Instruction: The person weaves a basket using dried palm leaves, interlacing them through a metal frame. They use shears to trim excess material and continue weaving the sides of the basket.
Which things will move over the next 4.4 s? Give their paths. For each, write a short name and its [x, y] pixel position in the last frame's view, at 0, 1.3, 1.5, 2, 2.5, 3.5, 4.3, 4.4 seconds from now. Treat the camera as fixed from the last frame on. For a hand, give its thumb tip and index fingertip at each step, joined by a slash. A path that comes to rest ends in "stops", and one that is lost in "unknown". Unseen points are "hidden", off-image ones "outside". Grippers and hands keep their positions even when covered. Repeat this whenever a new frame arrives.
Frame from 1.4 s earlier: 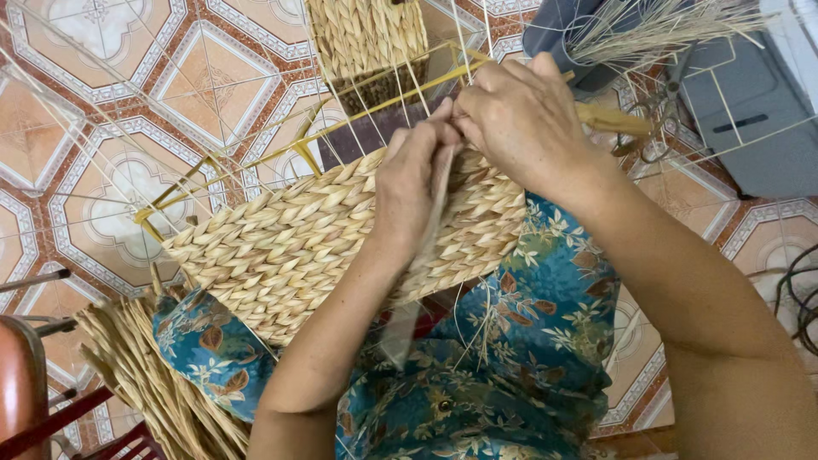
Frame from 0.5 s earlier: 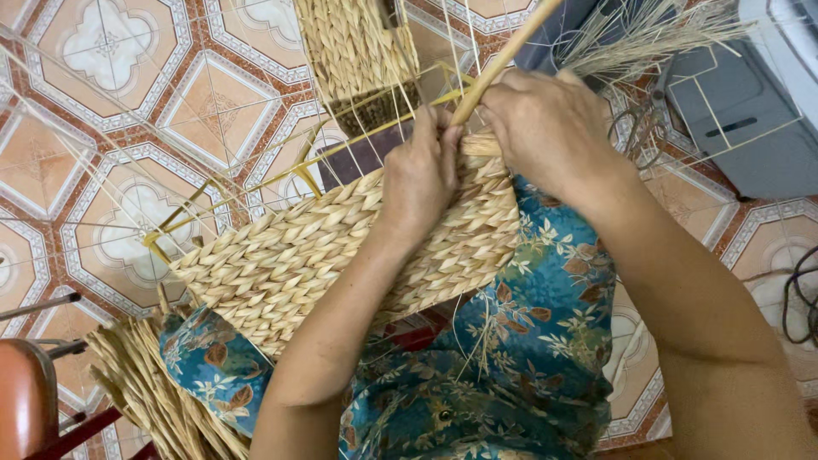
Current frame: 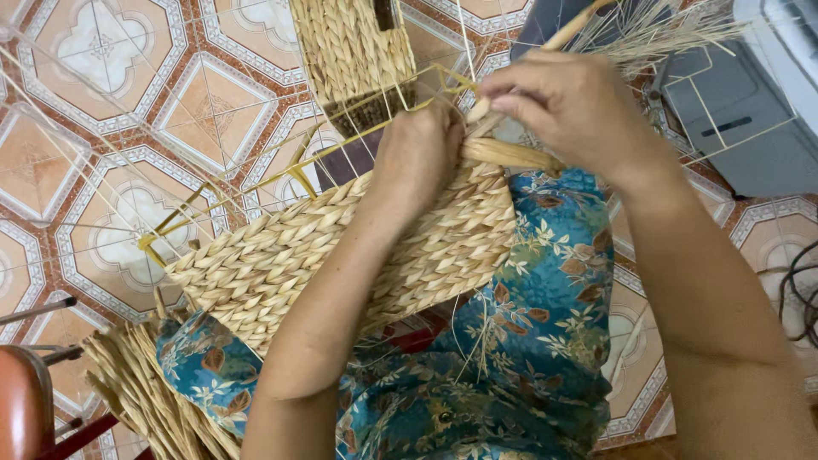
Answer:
metal shears: hidden [632, 99] [638, 94] [576, 174] [547, 163] [540, 156] [536, 150] [534, 150]
long wide dried leaf strand: [511, 155] [494, 153] [490, 149] [500, 149] [487, 150] stops
narrow dried leaf strand: [556, 45] [512, 95] [508, 91] [525, 89] [532, 88] [539, 91] stops
left hand: [458, 119]/[453, 118] [429, 152]/[435, 141] [445, 147]/[445, 129] [469, 131]/[454, 126] [459, 133]/[449, 132] [441, 119]/[422, 80] stops
right hand: [491, 102]/[485, 85] [607, 128]/[642, 100] [626, 127]/[653, 99] [577, 228]/[589, 167] [561, 211]/[556, 153] [557, 196]/[543, 145] [538, 198]/[534, 139] [541, 192]/[536, 137]

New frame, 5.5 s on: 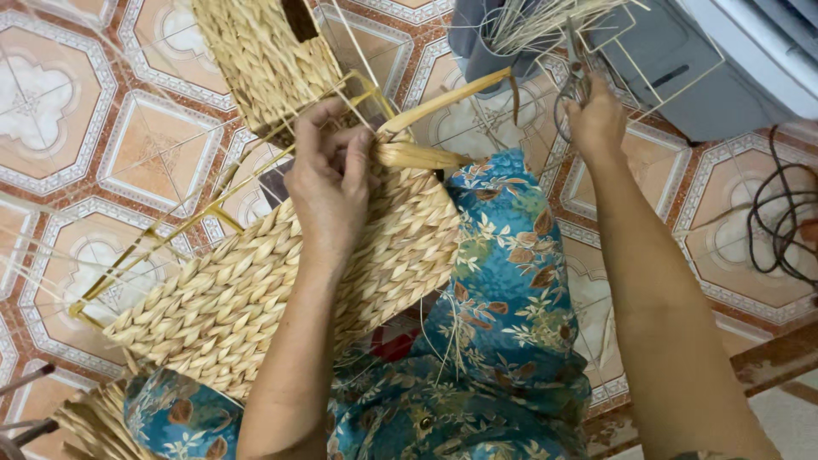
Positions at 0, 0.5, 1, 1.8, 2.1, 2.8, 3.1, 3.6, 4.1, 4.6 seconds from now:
metal shears: [576, 74] [585, 103] hidden hidden hidden hidden hidden hidden hidden hidden
long wide dried leaf strand: [419, 157] [432, 162] [512, 86] [426, 38] [361, 52] [325, 54] [325, 46] [312, 47] [309, 53] [341, 49]
narrow dried leaf strand: [450, 98] [465, 107] [456, 115] [443, 128] [423, 137] [448, 157] [455, 152] [446, 143] [457, 147] [458, 148]
left hand: [361, 134]/[338, 105] [388, 126]/[381, 117] [416, 146]/[405, 133] [405, 148]/[386, 149] [402, 148]/[374, 131] [401, 131]/[382, 136] [397, 123]/[383, 132] [387, 126]/[380, 123] [399, 122]/[385, 121] [397, 119]/[382, 109]
right hand: [565, 104]/[589, 77] [458, 181]/[464, 157] [436, 103]/[450, 92] [405, 78]/[394, 51] [372, 87]/[372, 51] [426, 130]/[427, 129] [394, 106]/[386, 99] [413, 85]/[410, 78] [412, 86]/[406, 80] [433, 68]/[430, 79]

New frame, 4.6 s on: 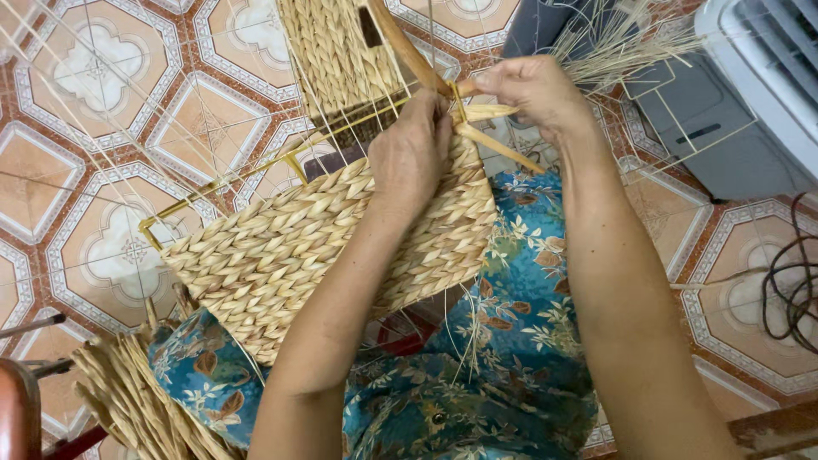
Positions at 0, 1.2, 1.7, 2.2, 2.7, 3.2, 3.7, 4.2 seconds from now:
long wide dried leaf strand: [403, 49] [300, 45] [364, 134] [516, 57] [572, 79] [515, 86] [494, 111] [540, 85]
right hand: [485, 75]/[480, 85] [487, 91]/[487, 85] [482, 101]/[479, 82] [565, 43]/[562, 49] [631, 54]/[620, 42] [519, 66]/[519, 62] [484, 72]/[482, 62] [508, 94]/[505, 123]

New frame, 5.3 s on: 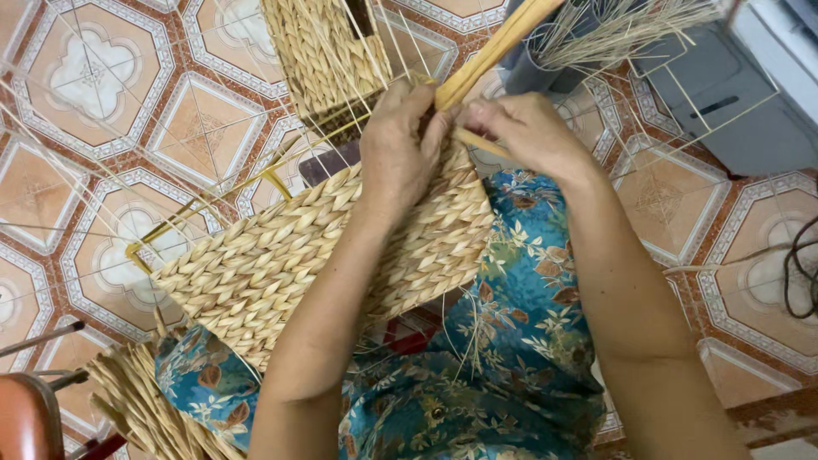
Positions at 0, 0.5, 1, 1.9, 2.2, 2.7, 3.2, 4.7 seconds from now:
long wide dried leaf strand: [505, 41] [517, 40] [535, 61] [536, 121] [538, 128] [613, 58] [233, 182] [271, 132]
narrow dried leaf strand: [486, 144] [478, 145] hidden hidden hidden [442, 134] [422, 172] [416, 277]
left hand: [454, 112]/[439, 94] [462, 108]/[442, 78] [453, 98]/[441, 90] [427, 114]/[401, 109] [418, 114]/[408, 118] [449, 168]/[433, 137] [416, 216]/[411, 184] [366, 144]/[352, 99]
right hand: [478, 107]/[473, 119] [465, 115]/[454, 110] [470, 118]/[466, 108] [464, 122]/[448, 109] [461, 125]/[448, 114] [510, 89]/[514, 54] [426, 103]/[413, 85] [433, 106]/[425, 101]

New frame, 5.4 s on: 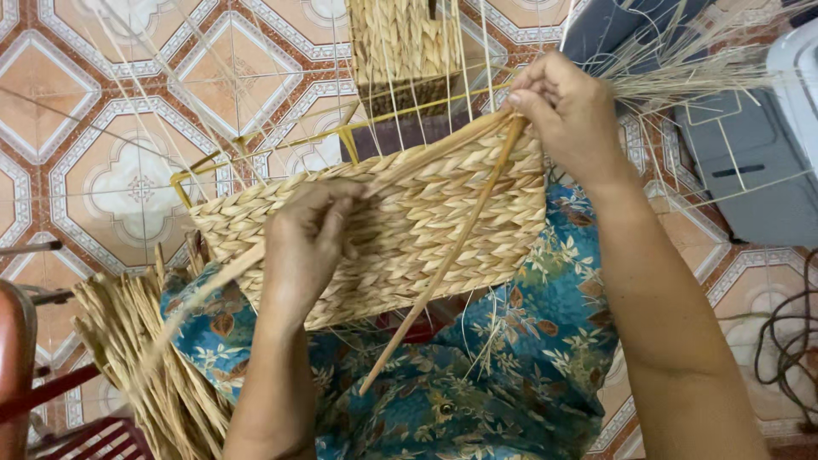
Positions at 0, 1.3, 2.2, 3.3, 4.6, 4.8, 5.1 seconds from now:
long wide dried leaf strand: [326, 211] [325, 255] [262, 195] [424, 176] [200, 169] [193, 163] [199, 156]
narrow dried leaf strand: [447, 262] [327, 52] hidden [280, 44] [394, 61] [475, 45] [476, 48]
left hand: [351, 201]/[365, 188] [482, 139]/[487, 124] [415, 141]/[414, 122] [417, 139]/[423, 88] [442, 98]/[446, 72] [448, 88]/[440, 87] [456, 102]/[446, 96]
right hand: [513, 90]/[517, 91] [485, 105]/[479, 100] [461, 140]/[456, 115] [461, 110]/[462, 111] [463, 117]/[462, 111] [472, 113]/[469, 105] [470, 111]/[472, 107]

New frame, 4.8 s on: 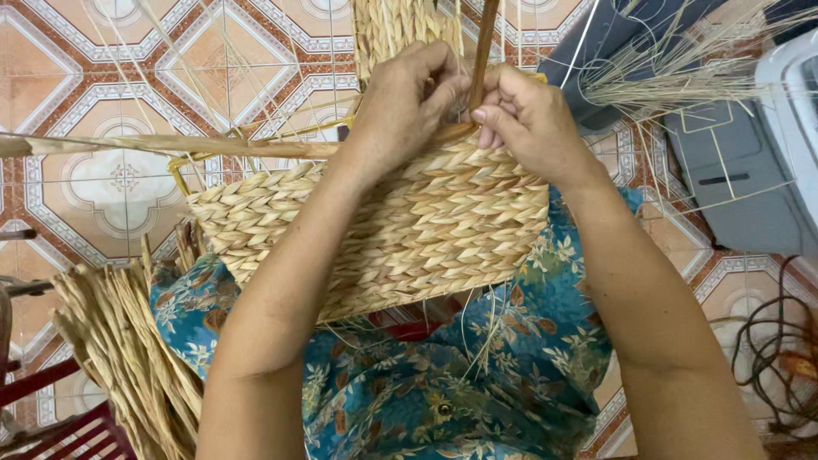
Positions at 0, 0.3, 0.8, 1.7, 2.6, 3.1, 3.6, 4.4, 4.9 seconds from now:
woven basket on a yellow metal frame: [371, 224] [371, 221] [365, 220] [372, 223] [391, 187] [401, 185] [410, 183] [332, 215] [335, 214]
long wide dried leaf strand: [192, 146] [198, 138] [188, 146] [344, 253] [408, 178] [394, 200] [383, 219] [287, 197] [293, 190]
narrow dried leaf strand: [487, 38] [489, 41] [329, 93] [359, 186] [400, 144] [409, 141] [416, 138] [271, 183] [278, 180]
pale dried leaf strand: hidden hidden hidden hidden hidden hidden hidden [414, 115] [432, 125]
left hand: [458, 80]/[449, 79] [465, 95]/[455, 89] [447, 135]/[443, 116] [245, 238]/[247, 230] [189, 409]/[182, 379] [65, 326]/[46, 330] outside [407, 116]/[403, 108] [419, 123]/[413, 114]
right hand: [480, 107]/[478, 99] [478, 105]/[481, 101] [451, 103]/[448, 105] [457, 104]/[455, 97] [440, 95]/[432, 82] unknown

